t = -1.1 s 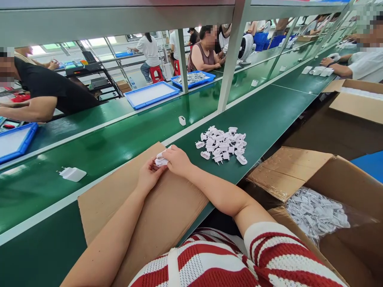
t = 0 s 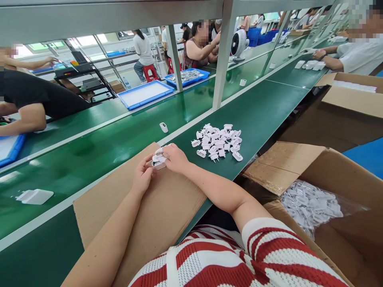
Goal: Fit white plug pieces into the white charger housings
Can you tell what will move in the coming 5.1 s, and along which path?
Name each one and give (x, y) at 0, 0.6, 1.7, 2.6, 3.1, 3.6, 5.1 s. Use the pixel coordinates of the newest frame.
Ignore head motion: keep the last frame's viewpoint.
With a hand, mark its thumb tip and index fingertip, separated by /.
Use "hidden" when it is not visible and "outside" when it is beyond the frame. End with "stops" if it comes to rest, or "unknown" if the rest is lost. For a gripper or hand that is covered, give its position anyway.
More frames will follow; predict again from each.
white charger housing: (159, 164) (160, 164) (156, 163) (146, 163) (91, 183) outside outside
white charger housing: (163, 128) (163, 128) (163, 128) (163, 128) (163, 128) hidden (129, 175)
white plug piece: (159, 159) (159, 157) (157, 160) (146, 160) hidden hidden outside
white plug piece: hidden hidden hidden hidden hidden (176, 146) (123, 173)
left hand: (154, 167)/(154, 155) (156, 162)/(155, 162) (164, 166)/(156, 155) (147, 163)/(144, 166) unknown
right hand: (167, 158)/(159, 156) (168, 156)/(158, 152) (166, 161)/(158, 161) (171, 152)/(168, 145) (184, 146)/(181, 139) (169, 150)/(166, 144) (166, 163)/(162, 165)

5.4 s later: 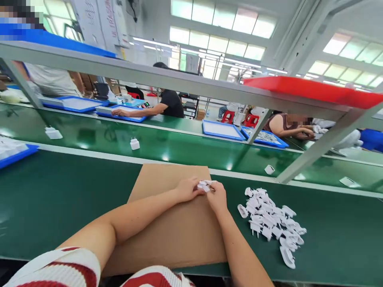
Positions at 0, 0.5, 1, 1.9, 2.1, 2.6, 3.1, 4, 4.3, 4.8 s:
white charger housing: (202, 187) (180, 155) (157, 160) (157, 160) (157, 160) (157, 160) (157, 160) hidden hidden hidden
white plug piece: (204, 184) (180, 153) (157, 158) (157, 158) (157, 158) (157, 158) (157, 158) hidden hidden hidden
white plug piece: hidden hidden hidden hidden hidden hidden hidden (233, 187) (205, 183) (188, 187)
left hand: (204, 192)/(204, 186) (184, 155)/(181, 154) (177, 184)/(175, 171) (165, 180)/(165, 173) (172, 188)/(174, 184) stops
right hand: (208, 188)/(203, 184) (203, 185)/(203, 178) (202, 187)/(201, 181) (203, 189)/(201, 182) (204, 189)/(201, 183) (204, 189)/(201, 184) (229, 182)/(235, 176) (234, 193)/(228, 185) (204, 189)/(202, 185) (186, 195)/(189, 192)

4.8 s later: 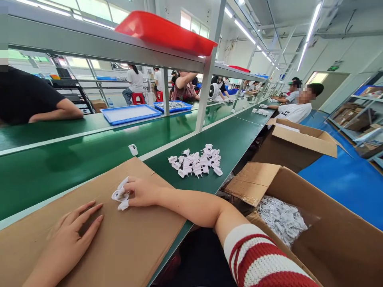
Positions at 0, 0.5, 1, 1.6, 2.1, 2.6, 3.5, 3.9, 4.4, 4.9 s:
white charger housing: (133, 150) (133, 150) (133, 150) (133, 150) (133, 150) (75, 168) (37, 248) outside outside (56, 238)
white plug piece: (120, 195) (132, 188) (126, 192) (123, 192) (133, 180) (125, 179) (82, 218) (53, 237) (73, 227) (85, 218)
right hand: (125, 204)/(124, 198) (131, 196)/(124, 189) (127, 200)/(123, 195) (125, 200)/(121, 195) (137, 187)/(128, 183) (122, 185)/(127, 177) (121, 200)/(107, 199) (125, 205)/(118, 211) (123, 206)/(112, 211) (118, 207)/(103, 204)

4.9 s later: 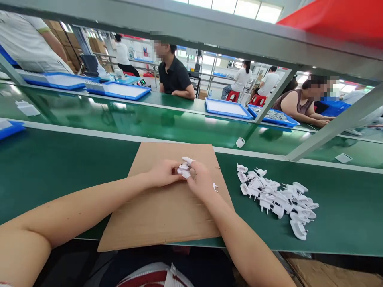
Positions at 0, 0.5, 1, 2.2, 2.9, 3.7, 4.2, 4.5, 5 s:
white charger housing: (182, 171) (168, 129) (89, 119) stops
white charger housing: (240, 143) (240, 143) (240, 143) (240, 143) (240, 143) (240, 143) (240, 143) (240, 143) (169, 133)
white plug piece: (184, 167) (168, 127) (88, 114) stops
white plug piece: (215, 187) (206, 177) (189, 166) (176, 172) (177, 171) (175, 173) (179, 172) (192, 168) (196, 167)
left hand: (186, 176)/(180, 176) (169, 132)/(167, 132) (184, 174)/(185, 162) (183, 178)/(184, 169) (183, 177)/(183, 175) (183, 175)/(183, 173) (180, 176)/(182, 176) (172, 162)/(177, 158) (168, 138)/(172, 130)
right hand: (188, 172)/(182, 163) (205, 182)/(203, 175) (190, 170)/(191, 167) (184, 174)/(185, 170) (183, 175)/(185, 171) (187, 177)/(186, 175) (191, 175)/(187, 170) (196, 168)/(193, 166) (191, 167)/(193, 166)

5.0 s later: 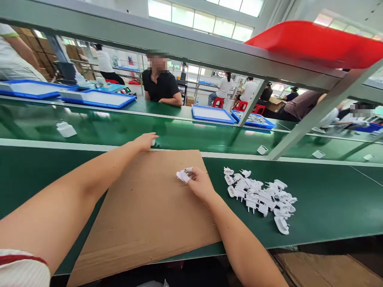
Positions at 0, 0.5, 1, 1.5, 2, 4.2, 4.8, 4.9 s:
white charger housing: (153, 142) (170, 179) (167, 181) (156, 187) (145, 137) (85, 130) stops
white plug piece: (182, 175) (186, 172) (170, 178) (153, 185) (141, 134) (83, 125) stops
left hand: (154, 146)/(159, 138) (177, 184)/(172, 182) (178, 186)/(178, 175) (178, 190)/(176, 185) (157, 140)/(155, 138) (164, 208)/(166, 200) (161, 204)/(159, 203) (162, 204)/(158, 203)
right hand: (178, 176)/(180, 173) (181, 169)/(182, 168) (180, 184)/(174, 183) (177, 183)/(174, 180) (172, 180)/(177, 173) (162, 196)/(159, 189) (157, 202)/(153, 191) (158, 201)/(154, 191)

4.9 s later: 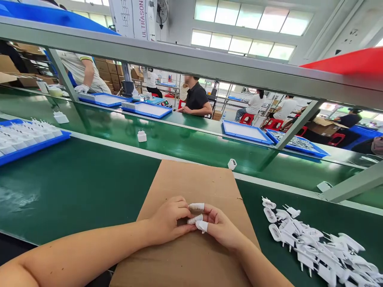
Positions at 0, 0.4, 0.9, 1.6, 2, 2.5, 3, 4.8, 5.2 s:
white charger housing: (232, 164) (232, 164) (232, 164) (212, 161) (220, 183) (226, 199) (224, 199) (219, 181) (201, 154)
white plug piece: hidden (275, 205) (252, 195) (231, 200) (236, 200) (226, 196) (224, 195) (218, 176) (201, 150)
left hand: (196, 225)/(191, 223) (193, 220)/(193, 223) (195, 222)/(194, 222) (207, 163)/(213, 155) (216, 185)/(211, 180) (224, 202)/(219, 189) (224, 202)/(219, 190) (217, 180)/(209, 176) (202, 150)/(197, 142)
right hand: (196, 223)/(190, 208) (222, 196)/(219, 186) (252, 197)/(249, 187) (222, 197)/(219, 195) (223, 198)/(226, 191) (224, 198)/(217, 194) (224, 199)/(216, 196) (247, 200)/(245, 187) (266, 207)/(263, 196)

